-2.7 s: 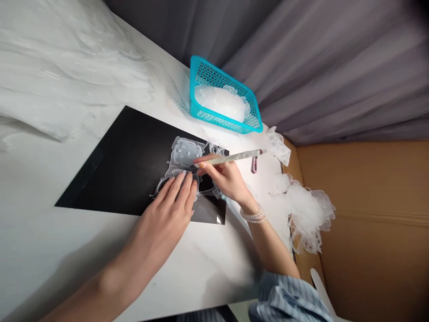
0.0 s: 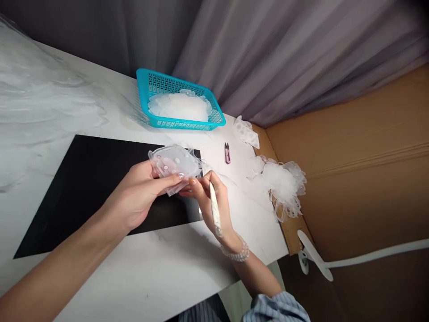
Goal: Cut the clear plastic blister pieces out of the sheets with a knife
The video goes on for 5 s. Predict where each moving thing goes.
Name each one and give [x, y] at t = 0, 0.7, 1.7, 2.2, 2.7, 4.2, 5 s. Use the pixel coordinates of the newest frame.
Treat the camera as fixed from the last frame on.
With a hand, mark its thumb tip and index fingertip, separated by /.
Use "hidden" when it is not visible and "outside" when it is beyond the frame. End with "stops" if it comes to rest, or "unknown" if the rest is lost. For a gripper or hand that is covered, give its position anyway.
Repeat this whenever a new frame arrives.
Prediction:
craft knife with white wrapped handle: [214, 207] [220, 205] [276, 192] [265, 177] hidden [178, 170] [175, 182]
clear plastic sheet skeleton: [196, 168] [191, 165] [171, 169] [174, 169] [169, 169] [157, 181] [161, 175]
clear plastic blister piece: [176, 165] [172, 170] [209, 169] [206, 145] hidden hidden hidden
left hand: [189, 173]/[188, 168] [184, 174]/[180, 170] [154, 171]/[150, 159] [153, 169]/[149, 158] [136, 150]/[147, 153] [138, 176]/[141, 162] [138, 176]/[144, 167]
right hand: [188, 179]/[204, 189] [188, 179]/[206, 188] [224, 179]/[245, 182] [220, 156]/[241, 165] unknown

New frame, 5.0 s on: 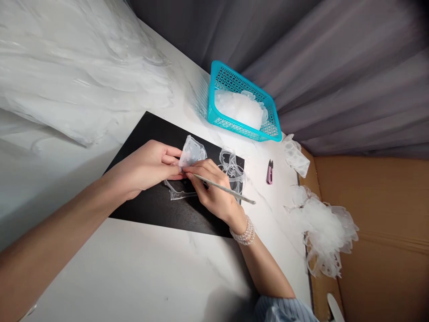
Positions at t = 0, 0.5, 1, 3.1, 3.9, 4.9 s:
craft knife with white wrapped handle: [225, 189] [222, 175] [212, 208] [295, 161] [278, 197] [254, 183]
clear plastic sheet skeleton: [211, 176] [210, 178] [220, 175] [206, 172] [215, 164] [205, 177]
clear plastic blister piece: [193, 155] [191, 154] [193, 152] [263, 149] [181, 164] [190, 165]
left hand: [192, 170]/[195, 161] [181, 159]/[183, 158] [182, 167]/[185, 155] [183, 161]/[180, 163] [199, 150]/[198, 154] [205, 168]/[204, 170]
right hand: [190, 175]/[181, 174] [190, 171]/[188, 175] [190, 177]/[182, 174] [278, 147]/[284, 147] [212, 194]/[201, 182] [226, 151]/[211, 149]

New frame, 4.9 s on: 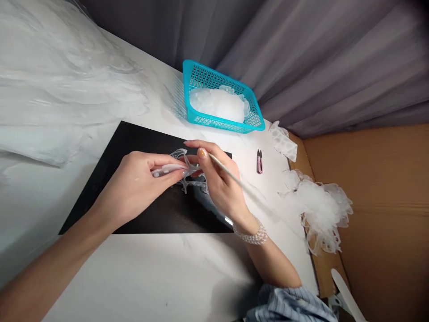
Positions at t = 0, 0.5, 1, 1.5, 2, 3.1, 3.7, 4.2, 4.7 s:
craft knife with white wrapped handle: [231, 176] [234, 193] [234, 190] [233, 194] [237, 203] hidden [201, 174] [395, 214] [312, 198]
clear plastic sheet skeleton: [192, 177] [193, 177] [195, 176] [194, 177] [196, 175] [196, 171] [205, 174] [361, 231] hidden
clear plastic blister piece: [171, 168] [170, 169] [170, 167] [166, 167] [167, 159] hidden hidden hidden hidden
left hand: [186, 169]/[186, 171] [190, 166]/[189, 166] [187, 159]/[184, 157] [184, 156]/[179, 153] [183, 155]/[179, 150] [167, 137]/[168, 132] [201, 170]/[201, 153] unknown
right hand: [198, 149]/[186, 149] [195, 153]/[218, 168] [200, 152]/[222, 166] [198, 157]/[221, 168] [203, 160]/[228, 173] unknown

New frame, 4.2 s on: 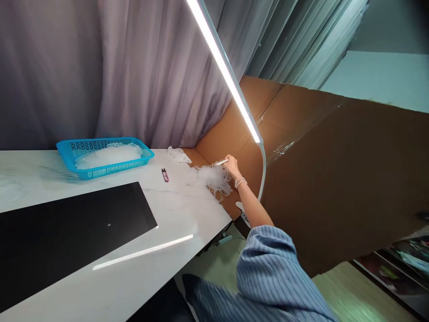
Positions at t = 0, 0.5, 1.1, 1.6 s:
craft knife with white wrapped handle: [221, 162] [182, 176] [22, 203] outside
right hand: [221, 156]/[224, 154] [171, 168]/[170, 175] outside outside

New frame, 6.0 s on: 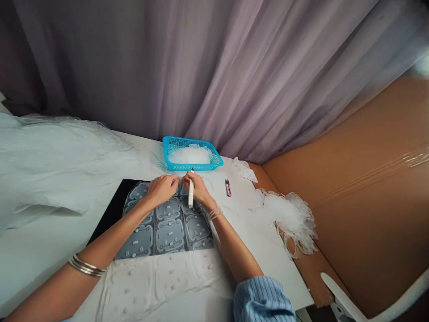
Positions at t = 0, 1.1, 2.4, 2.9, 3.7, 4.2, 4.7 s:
craft knife with white wrapped handle: [191, 191] [198, 184] [208, 178] [193, 181] [199, 178] [186, 203] [186, 207]
clear plastic blister sheet: [163, 246] [166, 244] [166, 239] [165, 237] [164, 238] [164, 235] [163, 239]
left hand: [179, 185]/[177, 179] [175, 187]/[173, 181] [166, 196]/[159, 204] [181, 182]/[180, 179] [180, 169]/[180, 174] [175, 165]/[171, 161] [182, 200]/[182, 192]
right hand: [184, 181]/[190, 183] [188, 173]/[190, 169] [198, 175]/[201, 170] [186, 182]/[190, 177] [192, 169]/[194, 166] [186, 196]/[182, 197] [185, 204]/[186, 202]

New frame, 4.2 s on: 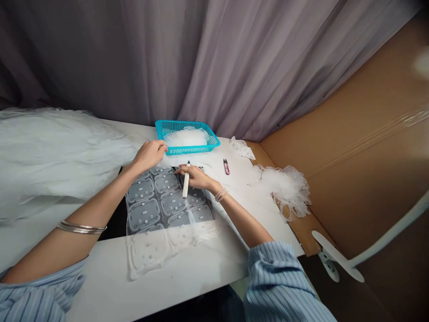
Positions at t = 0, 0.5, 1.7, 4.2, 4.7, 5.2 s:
craft knife with white wrapped handle: [186, 183] [186, 187] [188, 200] [208, 243] [245, 223] [236, 223]
clear plastic blister sheet: [169, 213] [168, 216] [177, 211] [206, 195] [209, 201] [210, 205]
left hand: [170, 148]/[167, 145] [182, 181]/[181, 174] [170, 189]/[172, 196] unknown
right hand: [185, 177]/[181, 178] [185, 184]/[186, 182] [188, 192]/[185, 193] [203, 241]/[204, 233] [243, 225]/[245, 222] [236, 226]/[240, 223]

